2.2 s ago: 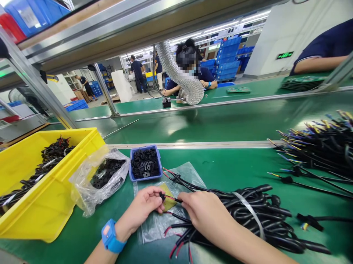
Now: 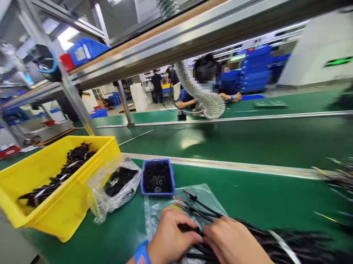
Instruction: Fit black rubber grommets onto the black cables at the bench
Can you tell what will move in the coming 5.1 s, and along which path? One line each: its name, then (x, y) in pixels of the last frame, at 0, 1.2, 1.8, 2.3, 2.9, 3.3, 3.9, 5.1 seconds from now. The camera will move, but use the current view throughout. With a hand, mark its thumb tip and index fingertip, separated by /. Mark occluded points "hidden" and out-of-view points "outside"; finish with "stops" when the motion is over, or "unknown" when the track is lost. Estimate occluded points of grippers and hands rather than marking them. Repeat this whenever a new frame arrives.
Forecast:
tied bundle of black cables: (270, 246) (288, 263) (284, 263) (283, 261) (279, 257) (282, 259) (279, 259) (277, 251)
black rubber grommet: (199, 232) (200, 231) (198, 206) (192, 215) (192, 215) (192, 215) (192, 215) hidden
left hand: (204, 241)/(199, 230) (197, 238)/(193, 212) (156, 185)/(155, 184) (157, 186)/(156, 189) (155, 185)/(156, 189) (156, 187)/(159, 189) (158, 186)/(160, 191) (160, 216)/(165, 218)
right hand: (213, 231)/(212, 245) (208, 236)/(211, 246) (209, 212)/(205, 213) (205, 245)/(207, 249) (208, 237)/(201, 233) (209, 244)/(201, 242) (205, 227)/(196, 228) (210, 230)/(201, 232)

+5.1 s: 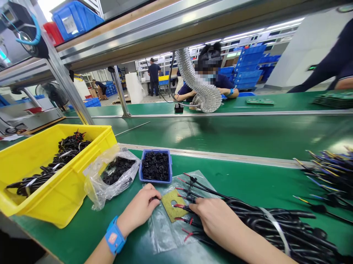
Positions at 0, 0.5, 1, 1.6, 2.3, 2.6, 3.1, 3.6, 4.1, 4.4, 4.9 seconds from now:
tied bundle of black cables: (262, 227) (260, 225) (265, 227) (281, 234) (257, 219) (264, 222) (269, 227) (269, 225) (267, 226) (268, 227) (269, 224)
black rubber grommet: (154, 199) (161, 197) (167, 201) (171, 194) (168, 194) (168, 194) (171, 198) (178, 205) (186, 207) (189, 207) (192, 209)
left hand: (158, 202)/(163, 203) (162, 201)/(169, 199) (167, 201)/(174, 201) (175, 197)/(174, 191) (171, 195)/(170, 192) (170, 195)/(168, 193) (175, 199)/(171, 195) (186, 210)/(179, 204) (185, 213)/(187, 212) (190, 213)/(188, 213) (193, 217)/(190, 215)
right hand: (205, 212)/(195, 215) (201, 212)/(191, 212) (200, 210)/(193, 209) (205, 230)/(205, 230) (204, 227)/(199, 230) (200, 209)/(192, 208) (201, 209)/(196, 209) (201, 212)/(197, 214) (199, 211)/(203, 220) (200, 211)/(206, 221) (201, 214)/(203, 224)

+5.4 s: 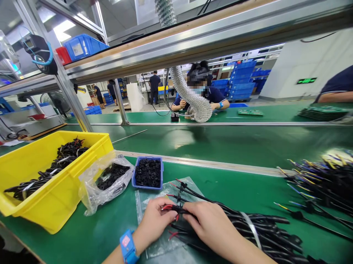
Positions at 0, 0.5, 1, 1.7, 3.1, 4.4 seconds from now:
black rubber grommet: (178, 210) (180, 214) (181, 214) (180, 209) (180, 201) hidden
left hand: (179, 215)/(178, 212) (181, 221)/(179, 218) (183, 225)/(182, 212) (181, 220)/(183, 211) (150, 173)/(154, 174) (162, 202)/(163, 195)
right hand: (188, 214)/(188, 221) (188, 216)/(192, 227) (187, 215)/(190, 225) (186, 212)/(189, 221) (187, 205)/(186, 207) (186, 200)/(182, 207)

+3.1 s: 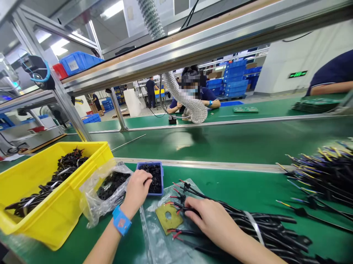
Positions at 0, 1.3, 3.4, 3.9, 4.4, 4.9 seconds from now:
tied bundle of black cables: (245, 227) (246, 227) (210, 202) (200, 197) (227, 211) (245, 227)
black rubber grommet: hidden (165, 204) (180, 210) (182, 211) (182, 211) (182, 214)
left hand: (150, 179)/(153, 179) (163, 208)/(164, 201) (183, 218)/(180, 209) (190, 221)/(182, 211) (185, 220)/(181, 211) (187, 224)/(181, 216)
right hand: (188, 209)/(188, 212) (187, 205)/(184, 212) (184, 205)/(182, 215) unknown

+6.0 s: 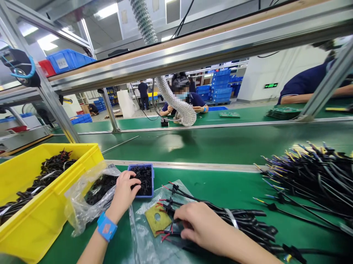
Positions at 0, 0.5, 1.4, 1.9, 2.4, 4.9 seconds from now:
black rubber grommet: hidden hidden (151, 215) (151, 213) (162, 211) hidden
left hand: (139, 185)/(141, 185) (146, 177)/(149, 174) (148, 212)/(151, 210) (152, 215)/(154, 213) (161, 211)/(162, 206) unknown
right hand: (182, 227)/(182, 228) (179, 221)/(179, 229) (188, 215)/(178, 216) (184, 219)/(178, 217) (177, 210)/(173, 213) (178, 229)/(176, 223)

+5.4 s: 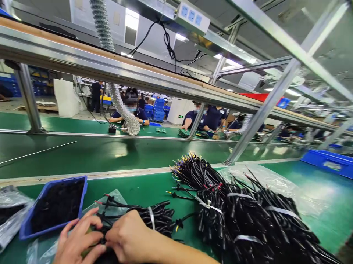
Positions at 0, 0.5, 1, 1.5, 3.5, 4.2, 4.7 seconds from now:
black rubber grommet: hidden (106, 229) (109, 229) (109, 228) (96, 235) stops
left hand: (105, 244)/(102, 241) (101, 237)/(104, 227) (105, 238)/(106, 232) (107, 236)/(106, 229) (76, 199)/(80, 195) (63, 211)/(72, 208) outside/(72, 261)
right hand: (112, 247)/(115, 248) (111, 228)/(107, 235) (109, 229)/(115, 244) (108, 228)/(109, 241) outside/(101, 262) outside (98, 263)/(97, 259)

